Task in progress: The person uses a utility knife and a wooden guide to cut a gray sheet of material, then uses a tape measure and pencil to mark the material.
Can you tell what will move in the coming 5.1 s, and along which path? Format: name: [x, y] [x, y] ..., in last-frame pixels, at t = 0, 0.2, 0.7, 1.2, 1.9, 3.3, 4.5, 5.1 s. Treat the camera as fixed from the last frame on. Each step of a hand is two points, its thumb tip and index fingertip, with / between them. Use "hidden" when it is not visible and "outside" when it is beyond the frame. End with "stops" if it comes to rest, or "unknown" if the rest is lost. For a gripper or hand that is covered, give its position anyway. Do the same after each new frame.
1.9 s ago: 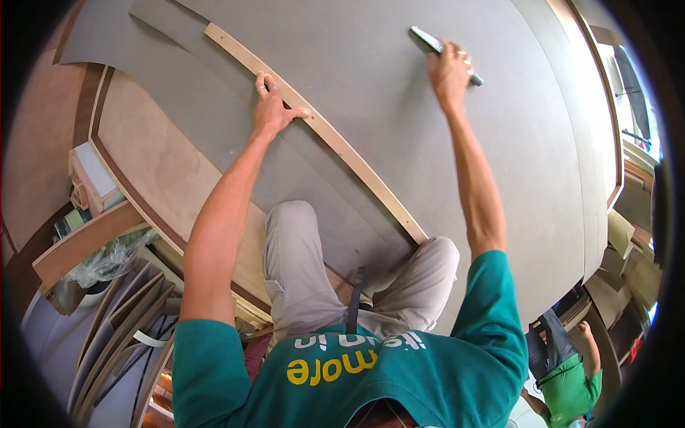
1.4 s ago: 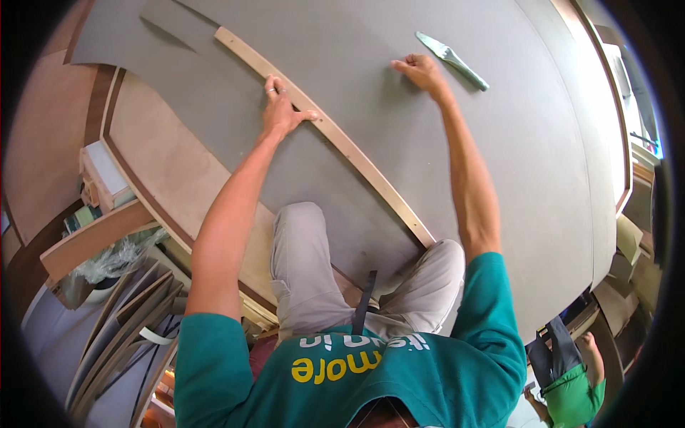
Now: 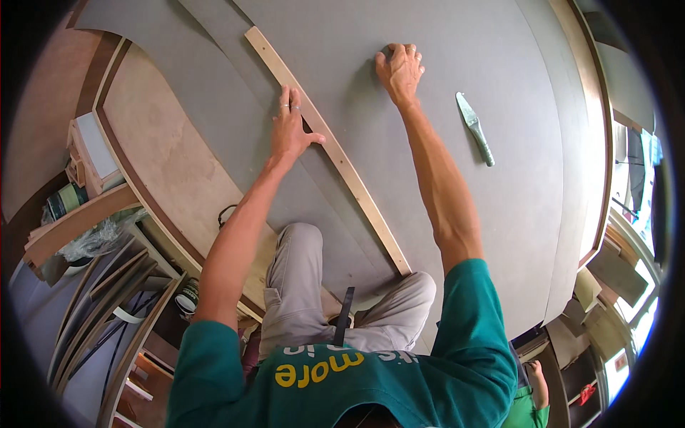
long wooden guide strip: [334, 149] [332, 148] [332, 148] [331, 146] [339, 157] [356, 116] stops
large gray sheet: [412, 198] [411, 197] [411, 198] [417, 204] [456, 349] [456, 349] [456, 349] [445, 311]
left hand: [322, 138]/[293, 90] [324, 138]/[294, 90] [325, 138]/[296, 92] [324, 137]/[294, 91] [323, 136]/[292, 91] [323, 205]/[325, 183] [316, 233]/[315, 217] [297, 258]/[291, 241]
right hand: [380, 57]/[393, 49] [382, 49]/[392, 50] [375, 62]/[388, 61] [404, 109]/[413, 113] [439, 128]/[447, 118] [411, 327]/[428, 326] [425, 322]/[420, 322] [437, 317]/[434, 314]

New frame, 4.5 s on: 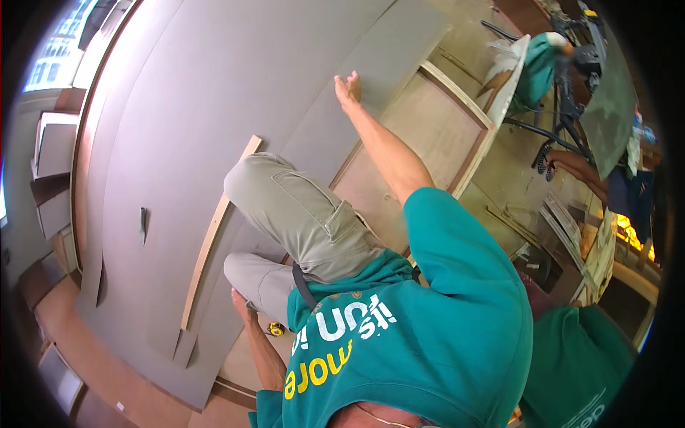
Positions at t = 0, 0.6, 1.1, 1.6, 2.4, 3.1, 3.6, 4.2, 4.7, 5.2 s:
large gray sheet: [219, 123] [200, 171] [191, 163] [211, 140] [199, 148] [186, 183] [188, 191] [184, 192] stops
left hand: [236, 286]/[240, 280] [257, 297]/[262, 294] [250, 292]/[252, 289] [256, 303]/[260, 298] [273, 314]/[276, 310] [292, 309]/[293, 306] [241, 291]/[236, 288] [228, 271]/[222, 267] [243, 297]/[238, 293] [244, 277]/[238, 265]
right hand: [335, 76]/[353, 72] [344, 47]/[346, 53] [318, 68]/[319, 70] [281, 126]/[282, 135] [284, 122]/[286, 129] [297, 110]/[300, 113] [301, 107]/[305, 111] [274, 131]/[280, 135] [253, 189]/[261, 190] [230, 237]/[237, 232]

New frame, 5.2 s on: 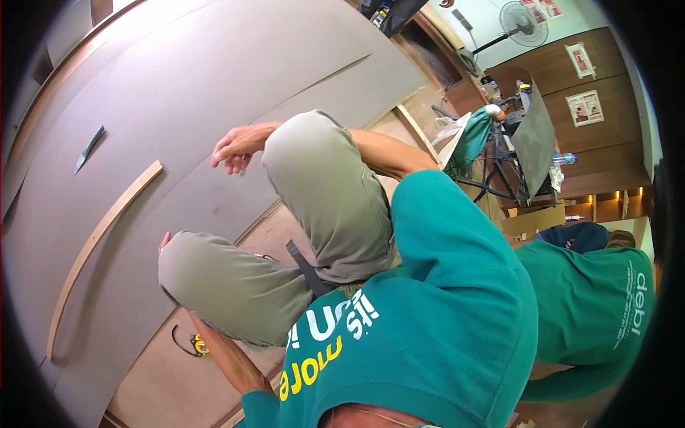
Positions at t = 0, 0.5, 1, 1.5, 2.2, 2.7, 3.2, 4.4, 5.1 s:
long wooden guide strip: [88, 248] [88, 248] [81, 267] [152, 289] [162, 278] stops
yellow and black tape measure: [200, 345] [200, 345] [198, 346] [181, 342] [149, 186] [219, 206] [223, 205] [216, 207] [212, 200]
left hand: [189, 245]/[185, 231] [193, 275]/[181, 266] [203, 337]/[190, 345] [188, 341]/[179, 349] [163, 181]/[139, 173] [221, 196]/[226, 195] [215, 197]/[222, 201] [208, 191]/[217, 204] [208, 190]/[214, 202]
right hand: [214, 162]/[216, 170] [171, 225]/[178, 225] [150, 192]/[137, 184] [221, 206]/[205, 200] [157, 175]/[157, 177] [168, 71]/[167, 73] [159, 117]/[163, 119] [149, 20]/[145, 23] unknown

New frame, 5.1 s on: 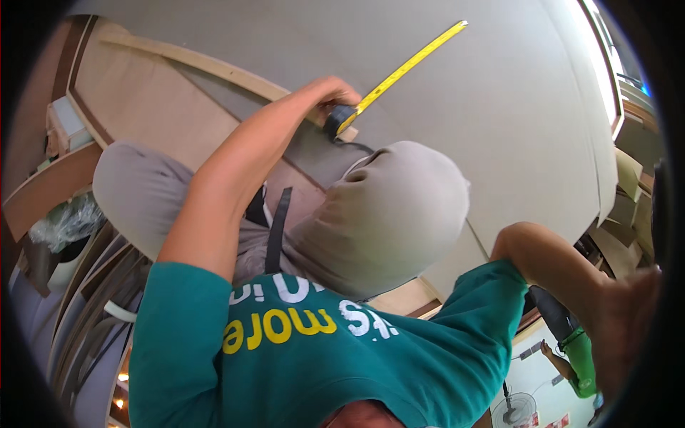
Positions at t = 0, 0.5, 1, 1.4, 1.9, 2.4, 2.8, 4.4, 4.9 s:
long wooden guide strip: [233, 74] [233, 74] [233, 74] [233, 74] [233, 74] [233, 74] [233, 74] [233, 74] [219, 65]
yellow and black tape measure: [340, 121] [339, 120] [336, 120] [337, 120] [337, 120] [338, 120] [337, 119] [150, 117] [164, 133]
left hand: [355, 109]/[342, 115] [354, 106]/[346, 117] [353, 110]/[342, 116] [356, 111]/[343, 117] [355, 111]/[342, 117] [351, 109]/[343, 117] [352, 109]/[341, 117] [179, 88]/[173, 87] [190, 131]/[167, 123]

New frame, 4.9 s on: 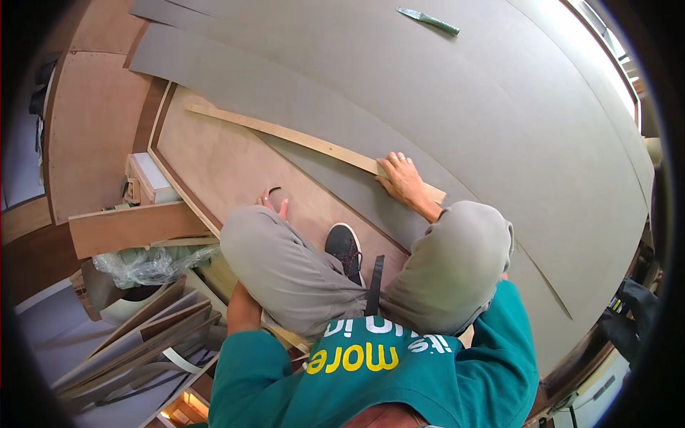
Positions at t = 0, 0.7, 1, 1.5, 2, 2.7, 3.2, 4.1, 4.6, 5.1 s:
long wooden guide strip: [318, 144] [413, 112] [411, 120] [416, 117] [416, 118] [417, 119] [418, 119] [431, 118] [419, 124] [417, 119]
yellow and black tape measure: [269, 201] [281, 223] stops
left hand: [287, 202]/[264, 193] [331, 78]/[306, 67] [353, 80]/[317, 66] [357, 80]/[320, 64] stops
right hand: [379, 179]/[381, 159] [479, 188]/[484, 170] [478, 188]/[485, 169] [485, 185]/[491, 164] stops

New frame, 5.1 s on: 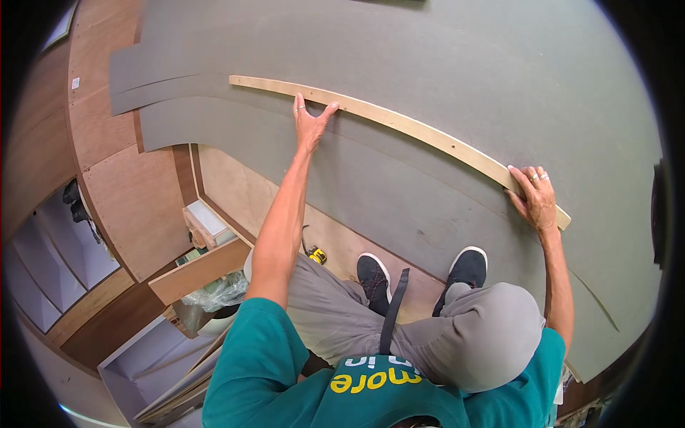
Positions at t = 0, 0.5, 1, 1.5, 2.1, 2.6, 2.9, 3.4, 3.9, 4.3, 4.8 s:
long wooden guide strip: [414, 128] [413, 124] [409, 122] [419, 100] [439, 84] [448, 92] [448, 90] [421, 84] [415, 98] [375, 107] [351, 107]
left hand: [338, 104]/[299, 95] [341, 104]/[310, 93] [353, 105]/[316, 98] [356, 86]/[345, 75] [378, 69]/[365, 60] [380, 75]/[367, 67] [378, 74]/[365, 67] [370, 75]/[357, 70] [368, 84]/[332, 71] [370, 106]/[325, 91] [363, 115]/[320, 100]
right hand: [514, 192]/[515, 167] [502, 165]/[507, 148] [514, 155]/[520, 149] [510, 295]/[524, 294] [386, 328]/[391, 323] [419, 372]/[426, 355] [432, 382]/[438, 361] [457, 386]/[464, 372] [502, 352]/[513, 341] [513, 210]/[530, 189] [409, 10]/outside

